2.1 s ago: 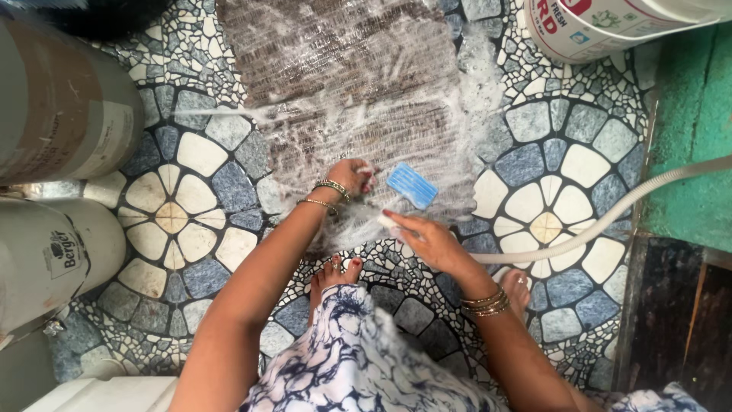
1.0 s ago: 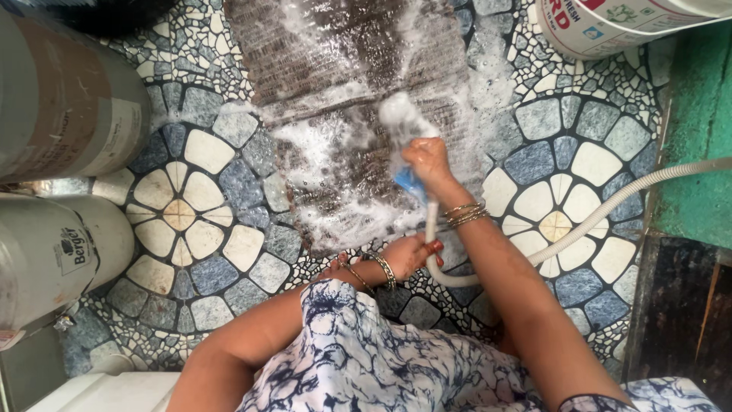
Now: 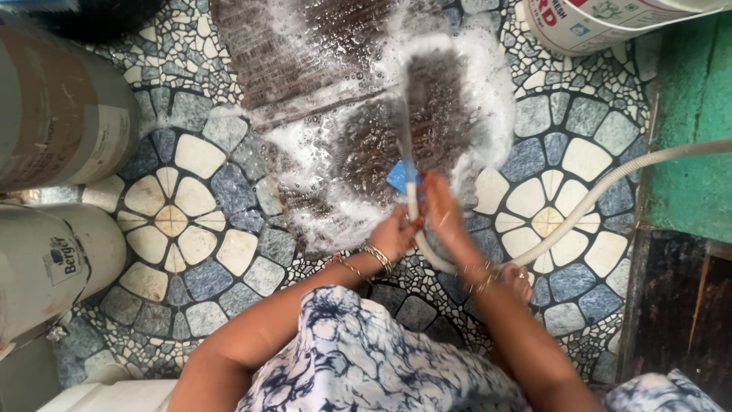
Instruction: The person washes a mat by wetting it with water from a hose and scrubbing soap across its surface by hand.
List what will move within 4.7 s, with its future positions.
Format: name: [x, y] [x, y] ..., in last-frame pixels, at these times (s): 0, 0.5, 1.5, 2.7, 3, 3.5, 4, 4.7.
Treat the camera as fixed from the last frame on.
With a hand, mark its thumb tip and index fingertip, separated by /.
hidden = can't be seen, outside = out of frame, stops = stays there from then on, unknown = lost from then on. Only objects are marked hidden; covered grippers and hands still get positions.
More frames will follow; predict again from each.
white corrugated hose: [542, 246] [564, 233] [574, 239] stops
small blue scrub brush: [401, 179] [401, 179] [401, 179] [401, 179] [401, 179] [412, 181] [439, 171] [390, 182]
left hand: [421, 220]/[414, 219] [345, 174]/[352, 161] [342, 251]/[323, 191] [318, 260]/[320, 207] [317, 258]/[318, 207] [317, 257]/[319, 206] [318, 257]/[320, 205] [320, 265]/[298, 195]
right hand: [425, 185]/[418, 187] [523, 184]/[526, 181] [498, 266]/[510, 257] [501, 266]/[508, 249] [499, 267]/[504, 249] [374, 199]/[384, 164] [425, 180]/[432, 157] [359, 198]/[358, 181]

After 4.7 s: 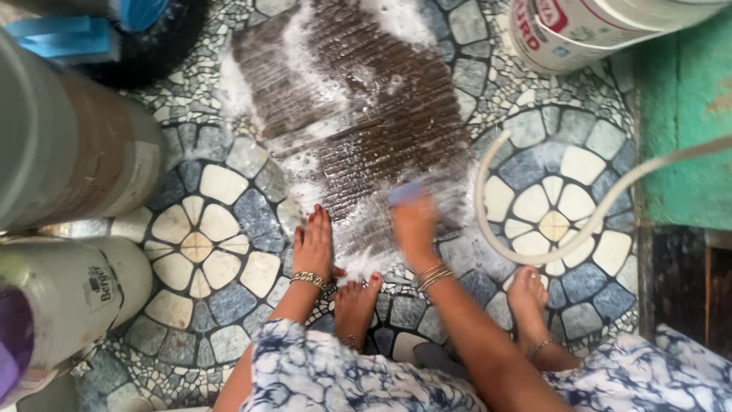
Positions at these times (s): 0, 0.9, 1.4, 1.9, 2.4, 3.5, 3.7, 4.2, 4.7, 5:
small blue scrub brush: [407, 195] [428, 130] [373, 143] [315, 206] [356, 167] [431, 98] [327, 154] [393, 87] [365, 62] [312, 123]
left hand: [344, 277]/[321, 211] [341, 275]/[310, 204] [343, 282]/[307, 213] stops
right hand: [379, 211]/[377, 195] [417, 136]/[437, 116] [371, 153]/[376, 148] [332, 212]/[321, 200] [359, 175]/[356, 168] [406, 119]/[428, 93] [331, 165]/[328, 148] [381, 103]/[400, 74] [372, 67]/[374, 53] [337, 140]/[323, 122]

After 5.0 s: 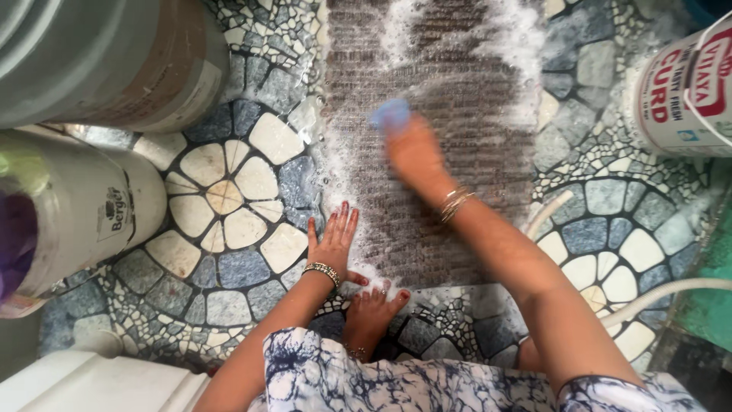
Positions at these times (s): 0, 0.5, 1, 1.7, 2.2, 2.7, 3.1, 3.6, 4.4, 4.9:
small blue scrub brush: [391, 116] [341, 165] [379, 198] [450, 182] [384, 195] [397, 213] [444, 209] [508, 212] [455, 194] [420, 180]
brown woven mat: [429, 126] [429, 126] [429, 126] [430, 137] [437, 119] [447, 124] stops
left hand: [366, 288]/[352, 209] [362, 286]/[349, 208] [363, 283]/[347, 209] [362, 251]/[352, 190] [365, 249]/[354, 196] [366, 261]/[356, 195] [363, 262]/[354, 194] [366, 263]/[356, 194] [367, 242]/[364, 215] [364, 246]/[367, 216]
right hand: [407, 141]/[400, 117] [346, 189]/[325, 161] [386, 219]/[375, 190] [449, 202]/[461, 177] [386, 218]/[394, 202] [400, 223]/[395, 203] [426, 222]/[430, 216] [487, 217]/[508, 199] [450, 202]/[471, 182] [410, 211]/[409, 188]

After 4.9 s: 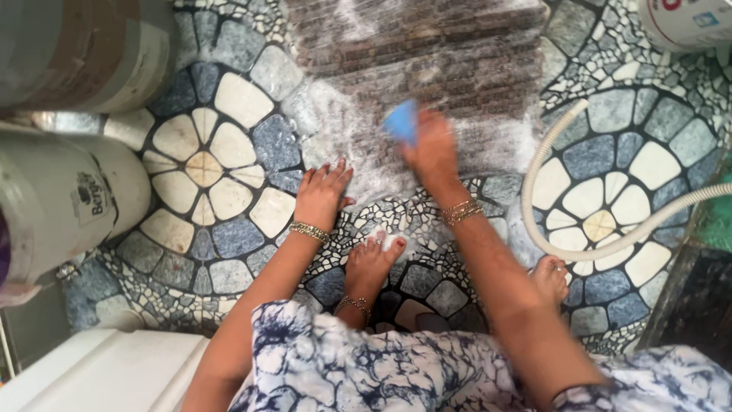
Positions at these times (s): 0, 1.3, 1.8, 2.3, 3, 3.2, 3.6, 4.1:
small blue scrub brush: [403, 122] [322, 105] [403, 142] [400, 150] [371, 154] [467, 73] [414, 111] [509, 81]
left hand: [351, 202]/[350, 169] [344, 211]/[349, 200] [343, 209]/[351, 199] [344, 217]/[352, 205] [343, 207]/[352, 194] [341, 209]/[351, 194] [343, 210]/[350, 193] [346, 212]/[354, 200]
right hand: [396, 159]/[391, 134] [333, 126]/[330, 88] [402, 163]/[409, 136] [395, 160]/[390, 141] [381, 166]/[371, 145] [455, 88]/[468, 58] [400, 123]/[416, 108] [481, 92]/[494, 70]

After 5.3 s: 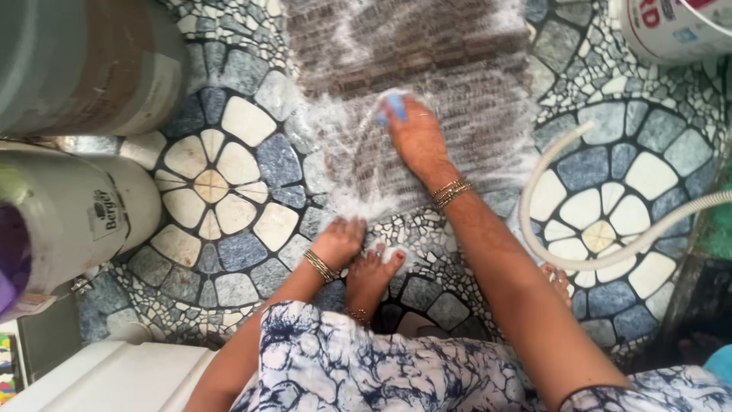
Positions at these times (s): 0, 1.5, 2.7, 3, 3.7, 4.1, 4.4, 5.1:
small blue scrub brush: [393, 110] [339, 108] [359, 177] [361, 185] [364, 182] stops
left hand: [354, 237]/[360, 216] [356, 245]/[359, 225] [353, 240]/[356, 232] [353, 232]/[353, 228] [355, 238]/[359, 232] stops
right hand: [387, 140]/[372, 119] [333, 130]/[314, 104] [353, 192]/[334, 173] [358, 202]/[336, 181] [359, 195]/[336, 178] stops

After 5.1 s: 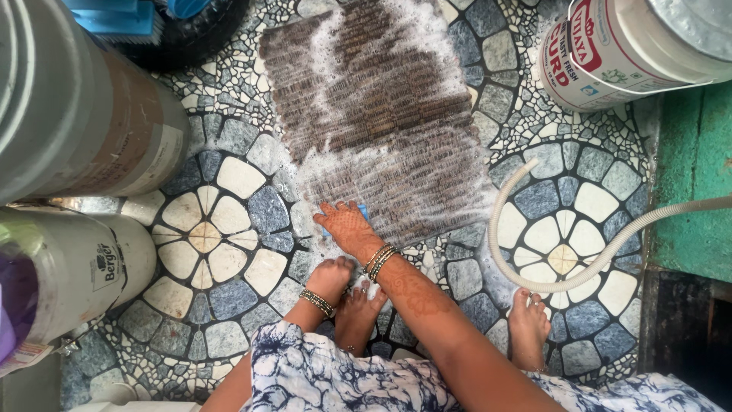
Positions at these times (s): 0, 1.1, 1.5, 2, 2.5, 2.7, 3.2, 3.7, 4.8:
small blue scrub brush: [344, 219] [345, 220] [345, 219] [345, 220] [336, 221] [341, 222] [453, 155] [422, 159] [305, 208]
brown woven mat: [372, 126] [372, 126] [372, 126] [372, 126] [372, 126] [372, 126] [376, 131] [371, 139] [372, 145]
left hand: [340, 276]/[344, 268] [342, 277]/[346, 268] [343, 277]/[347, 266] [341, 275]/[347, 259] [349, 268]/[352, 255] [349, 274]/[351, 263] [354, 280]/[360, 270] [339, 289]/[341, 274] [343, 284]/[344, 285]
right hand: [341, 229]/[316, 216] [340, 231]/[317, 216] [341, 230]/[317, 216] [341, 231]/[317, 216] [336, 238]/[318, 217] [335, 240]/[320, 220] [433, 160]/[445, 146] [413, 168]/[415, 153] [316, 213]/[298, 198]

